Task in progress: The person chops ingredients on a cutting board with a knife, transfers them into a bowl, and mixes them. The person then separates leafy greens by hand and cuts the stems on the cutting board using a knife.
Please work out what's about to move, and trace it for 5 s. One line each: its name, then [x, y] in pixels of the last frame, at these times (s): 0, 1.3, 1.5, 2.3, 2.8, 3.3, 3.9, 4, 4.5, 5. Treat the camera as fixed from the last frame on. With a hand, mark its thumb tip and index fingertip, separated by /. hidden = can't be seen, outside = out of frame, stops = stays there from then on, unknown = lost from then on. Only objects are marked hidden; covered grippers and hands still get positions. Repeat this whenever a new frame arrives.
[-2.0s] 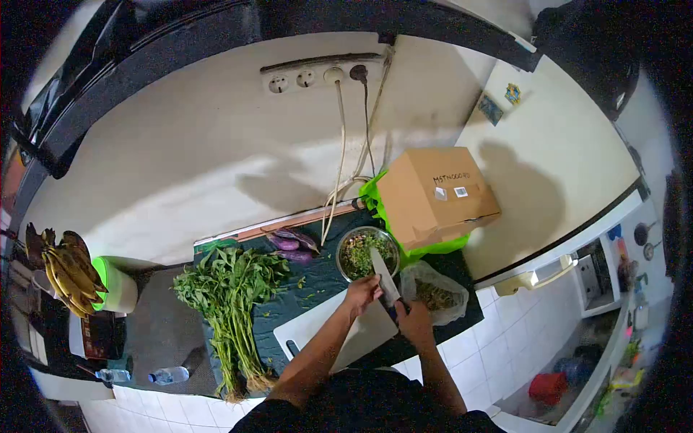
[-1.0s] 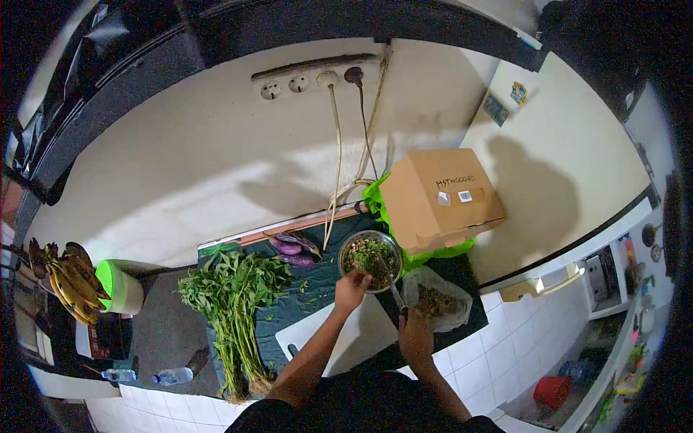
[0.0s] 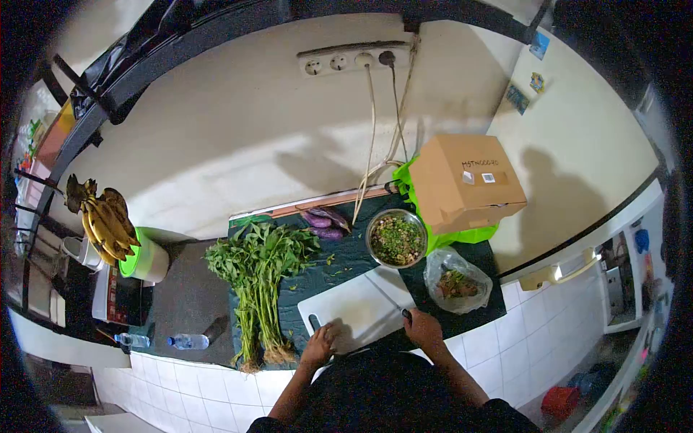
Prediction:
kitchen knife with black handle: [391, 300] [380, 307] [376, 304] [368, 302] stops
left hand: [337, 349]/[338, 330] [339, 269]/[345, 260] [345, 271]/[348, 265] [295, 285]/[294, 282] [321, 275]/[324, 267] [326, 274]/[326, 273] [330, 274]/[330, 270] [330, 274]/[330, 271] [320, 278]/[320, 271] [327, 280]/[318, 262]
right hand: [406, 319]/[413, 315] [397, 328]/[403, 318] [396, 326]/[399, 316] [351, 247]/[352, 242] [345, 273]/[341, 266] [339, 264]/[337, 258] [336, 275]/[338, 266] [336, 275]/[337, 266] [331, 276]/[330, 274] [336, 265]/[334, 260]

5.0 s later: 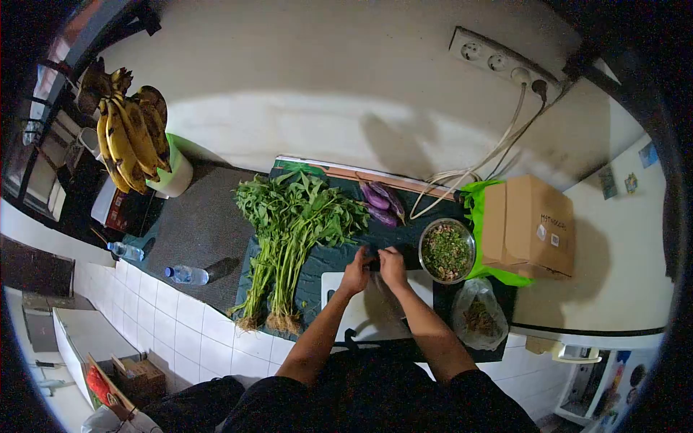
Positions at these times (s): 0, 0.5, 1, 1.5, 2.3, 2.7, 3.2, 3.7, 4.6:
left hand: [366, 267]/[364, 245] [368, 265]/[363, 245] [359, 285]/[363, 274] [350, 311]/[350, 306] [286, 315]/[273, 296] [280, 315]/[271, 295] [284, 318]/[273, 293] [272, 310]/[265, 290] [285, 306]/[286, 302]
right hand: [381, 255]/[381, 249] [380, 259]/[377, 255] [426, 286]/[427, 281] [485, 325]/[485, 322] [418, 327]/[422, 320] [312, 313]/[311, 312] [292, 307]/[299, 305] [302, 303]/[307, 302] [289, 311]/[296, 308]

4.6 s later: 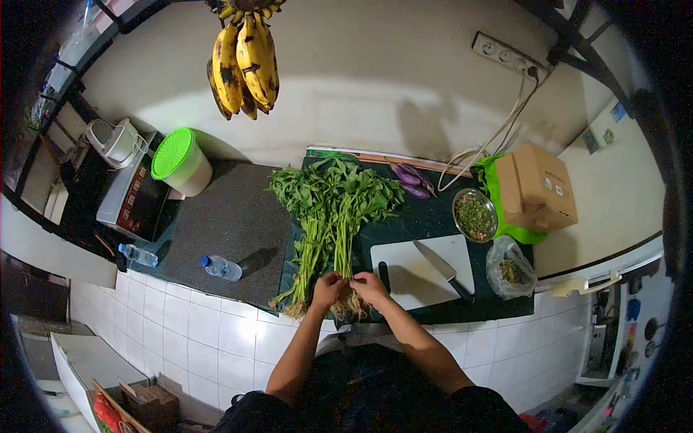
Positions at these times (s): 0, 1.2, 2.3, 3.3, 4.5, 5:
few stalks of leafy water spinach: [349, 247] [375, 198] [430, 92] [377, 247] [382, 220] [439, 132]
left hand: [343, 280]/[342, 276] [324, 253]/[327, 256] [342, 261]/[331, 248] [356, 233]/[344, 216] [367, 230]/[358, 207] [361, 230]/[352, 210]
right hand: [350, 282]/[354, 280] [395, 202]/[391, 217] [463, 84]/[447, 102] [404, 282]/[401, 291] [373, 208]/[374, 220] [444, 120]/[438, 130]

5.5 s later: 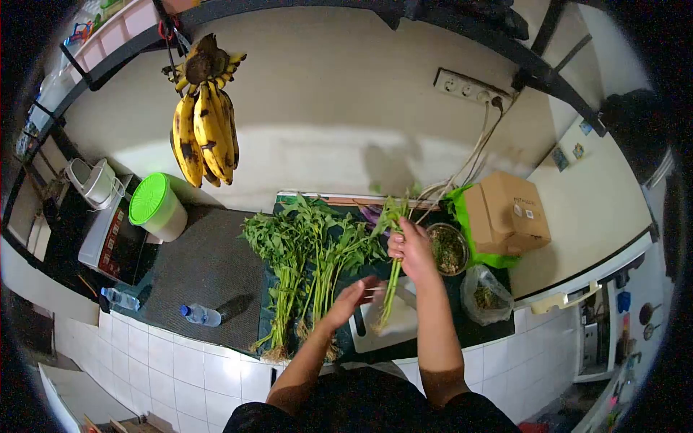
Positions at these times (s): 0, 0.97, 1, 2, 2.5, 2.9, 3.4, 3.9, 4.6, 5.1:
few stalks of leafy water spinach: [398, 245] [354, 297] [354, 298] [367, 278] [422, 178] [450, 104] [366, 270] [378, 233] [380, 236] [404, 285]
left hand: [363, 283]/[375, 278] [353, 312]/[359, 312] [352, 312]/[359, 311] [321, 307]/[317, 300] [321, 310]/[315, 301] [325, 310]/[319, 304] [332, 307]/[321, 293] [314, 301]/[305, 284] [333, 291]/[316, 273] [408, 294]/[411, 280]
right hand: [402, 218]/[399, 227] [366, 332]/[362, 335] [366, 332]/[362, 334] [391, 308]/[382, 314] [463, 211]/[449, 216] [508, 162]/[489, 163] [384, 311]/[382, 318] [397, 250]/[390, 255] [412, 249]/[409, 257] [447, 278]/[442, 283]

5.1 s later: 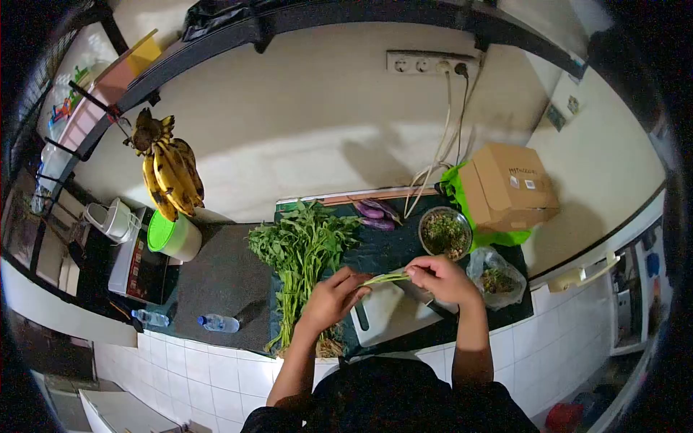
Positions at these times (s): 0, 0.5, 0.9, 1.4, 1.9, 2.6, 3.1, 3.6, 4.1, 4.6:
kitchen knife with black handle: [427, 298] [416, 291] [436, 293] [418, 303] [412, 300] [399, 287] stops
few stalks of leafy water spinach: [363, 283] [375, 301] [384, 306] [385, 306] [384, 314] [372, 309] [384, 306] [392, 304] [380, 304] [407, 292]
cut root ends of water spinach: hidden hidden hidden hidden [426, 280] [426, 280] [444, 291] hidden hidden hidden
left hand: [367, 291]/[369, 278] [376, 305]/[375, 303] [384, 311]/[382, 309] [388, 308]/[386, 305] [389, 315]/[387, 312] [381, 305]/[376, 301] [395, 301]/[390, 298] [404, 300]/[401, 296] [383, 290]/[378, 284] [421, 289]/[422, 285]
right hand: [410, 272]/[407, 277] [438, 296]/[444, 291] [443, 321]/[451, 313] [430, 325]/[436, 324] [423, 325]/[427, 319] [414, 301]/[418, 292] [441, 296]/[442, 293] [439, 292]/[441, 282] [432, 277]/[428, 277] [444, 260]/[437, 265]

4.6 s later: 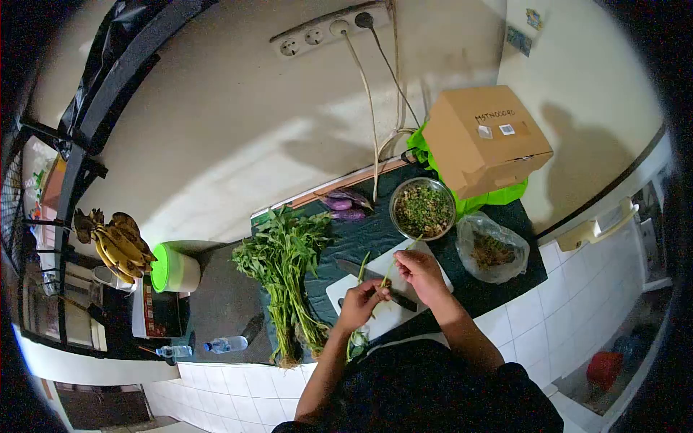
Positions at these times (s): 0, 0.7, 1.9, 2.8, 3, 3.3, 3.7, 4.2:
few stalks of leafy water spinach: [366, 298] [361, 301] [359, 308] [348, 309] [347, 310] [349, 311] [348, 319] [349, 321]
left hand: [383, 291]/[386, 284] [370, 296]/[373, 294] [371, 305]/[372, 304] [343, 293]/[345, 290] [341, 292]/[343, 290] [345, 298]/[346, 295] [358, 315]/[358, 311] [361, 320]/[361, 317]
right hand: [402, 254]/[397, 260] [375, 293]/[376, 289] [376, 312]/[378, 307] [375, 252]/[378, 248] [365, 288]/[369, 283] [364, 316]/[365, 311] [362, 324]/[363, 318] [367, 319]/[370, 318]

